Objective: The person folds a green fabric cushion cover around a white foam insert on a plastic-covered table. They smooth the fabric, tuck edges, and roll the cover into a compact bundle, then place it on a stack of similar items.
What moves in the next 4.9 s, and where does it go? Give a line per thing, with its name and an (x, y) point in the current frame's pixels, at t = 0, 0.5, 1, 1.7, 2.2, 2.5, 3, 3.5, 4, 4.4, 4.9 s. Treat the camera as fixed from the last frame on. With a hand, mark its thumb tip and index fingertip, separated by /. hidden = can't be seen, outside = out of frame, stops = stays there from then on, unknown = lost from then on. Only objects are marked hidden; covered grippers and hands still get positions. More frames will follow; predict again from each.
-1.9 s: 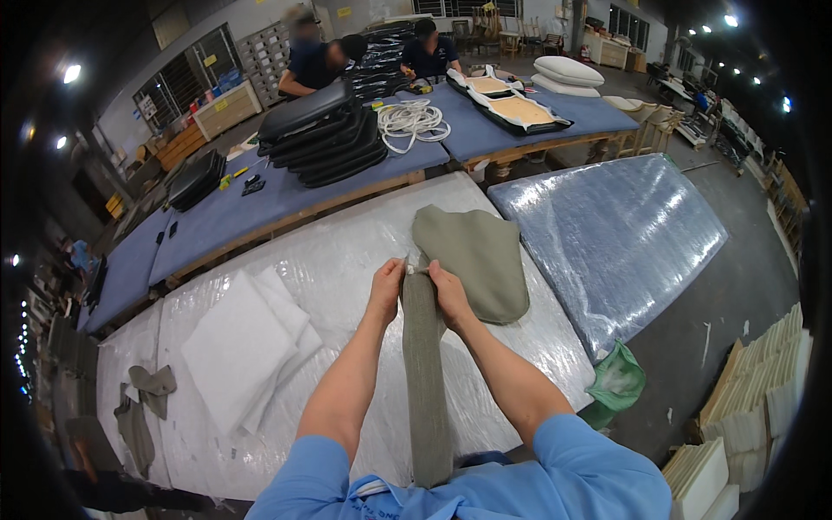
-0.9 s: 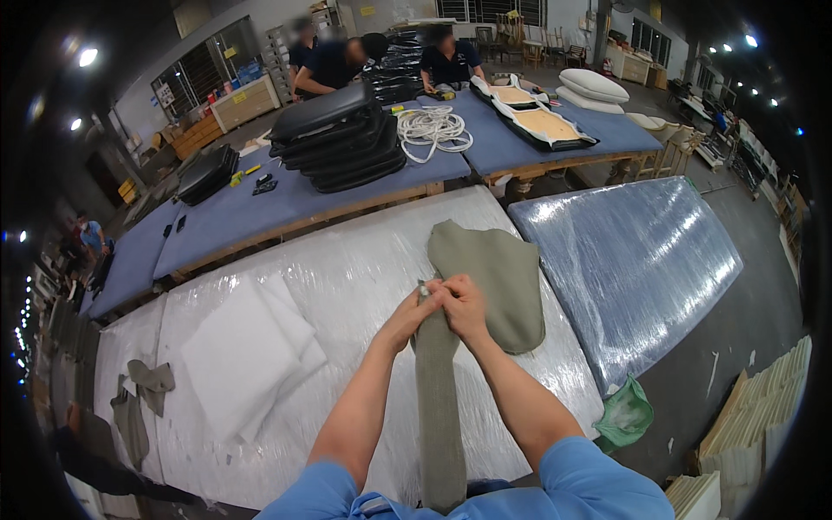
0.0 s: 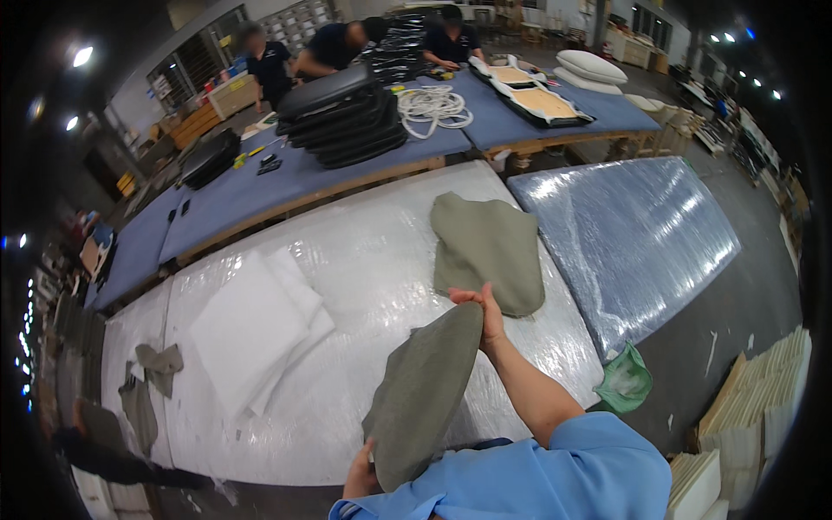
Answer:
green fabric-covered cushion: (422, 390) (385, 371) (369, 402) (375, 401) (366, 417) (371, 403) (380, 407) stops
left hand: (355, 435)/(381, 429) (371, 404)/(381, 396) (374, 416)/(341, 377) (382, 414)/(348, 373) (387, 430)/(363, 388) (378, 417)/(353, 386) (330, 309)/(350, 310) (320, 298)/(327, 302) (336, 324)/(351, 318) (342, 318)/(358, 324) (341, 316)/(355, 324)
right hand: (489, 279)/(454, 294) (409, 275)/(368, 304) (374, 348)/(369, 318) (347, 290)/(350, 283) (318, 283)/(342, 299) (327, 273)/(340, 296) (359, 293)/(356, 315) (360, 304)/(358, 322) (350, 294)/(352, 303) (341, 286)/(360, 303) (345, 288)/(355, 299)

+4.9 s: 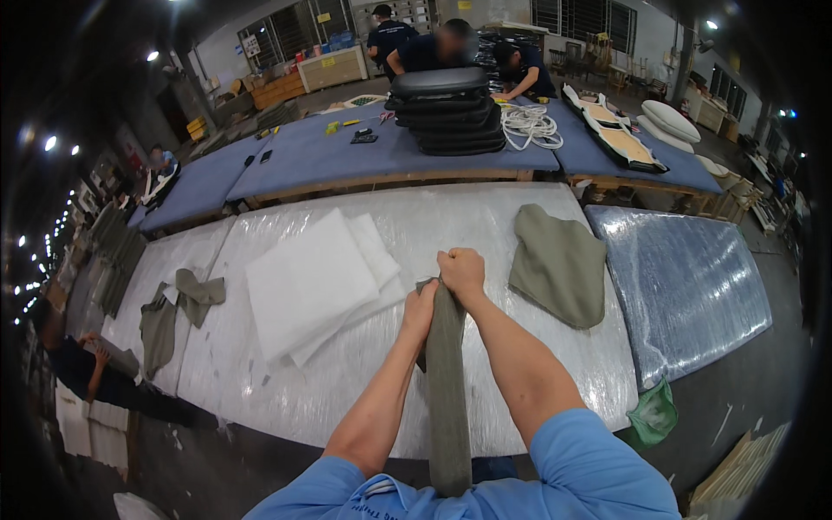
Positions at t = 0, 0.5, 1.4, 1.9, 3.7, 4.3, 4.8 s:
green fabric-covered cushion: (446, 380) (456, 391) (432, 374) (403, 345) hidden hidden hidden
left hand: (435, 278)/(440, 292) (442, 280)/(450, 297) (402, 266)/(405, 274) (307, 328)/(322, 330) unknown
right hand: (442, 255)/(447, 268) (450, 257)/(453, 266) (504, 330)/(496, 323) (483, 370)/(493, 328) unknown

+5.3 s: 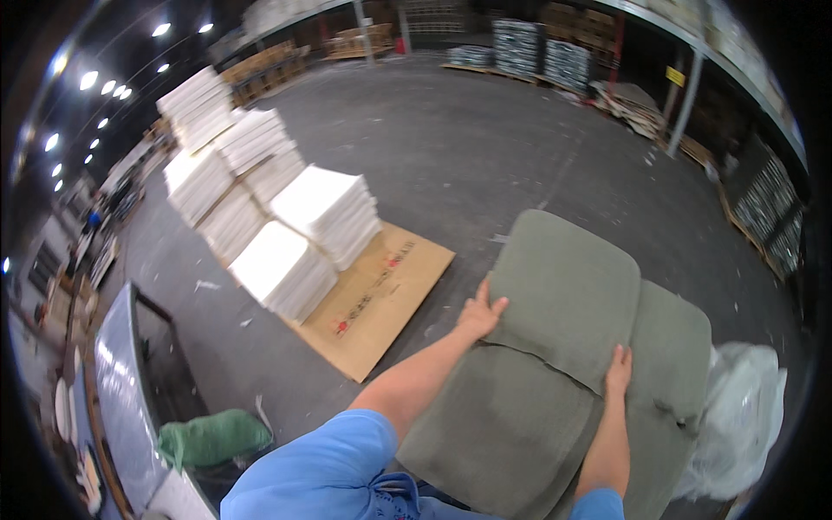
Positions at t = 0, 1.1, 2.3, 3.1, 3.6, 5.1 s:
green fabric-covered cushion: (566, 296) (475, 276) hidden hidden hidden hidden
white foam insert: (268, 259) (268, 259) (266, 263) (204, 372) (169, 469) outside
left hand: (499, 300)/(474, 281) (230, 424)/(235, 424) (230, 425)/(240, 435) (277, 451)/(290, 450) outside outside
right hand: (614, 341)/(622, 343) (307, 317)/(315, 313) (284, 292)/(285, 302) (190, 308)/(203, 314) (145, 397)/(158, 408) (227, 502)/(232, 500)

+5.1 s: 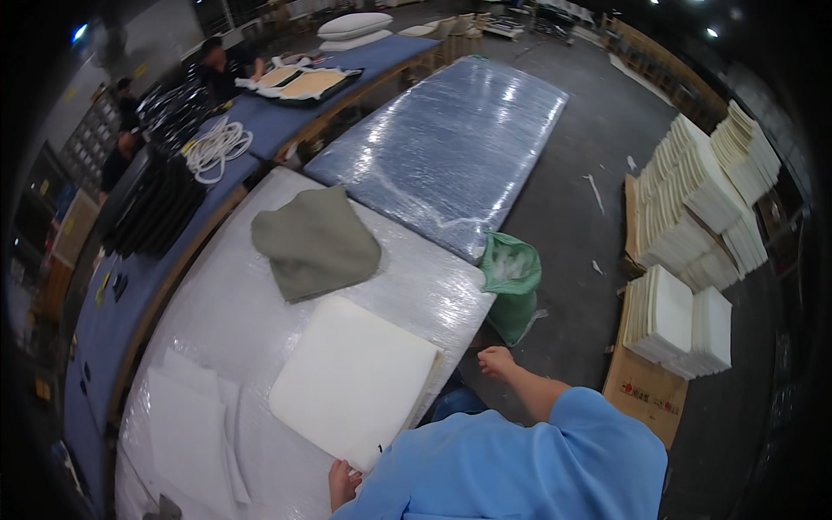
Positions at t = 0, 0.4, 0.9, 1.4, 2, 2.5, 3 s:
wad of white fiber stuffing: hidden hidden hidden hidden (505, 254) (493, 286) (500, 284)
left hand: (345, 454)/(347, 450) (341, 456)/(345, 459) (392, 455)/(386, 461) (409, 454)/(401, 459) (420, 451)/(414, 456) (407, 451)/(402, 454) (433, 472)/(427, 475)
right hand: (474, 354)/(475, 356) (499, 309)/(497, 310) (495, 284)/(498, 281) (495, 292)/(491, 289) (501, 259)/(500, 262) (492, 284)/(495, 286) (507, 278)/(507, 278)

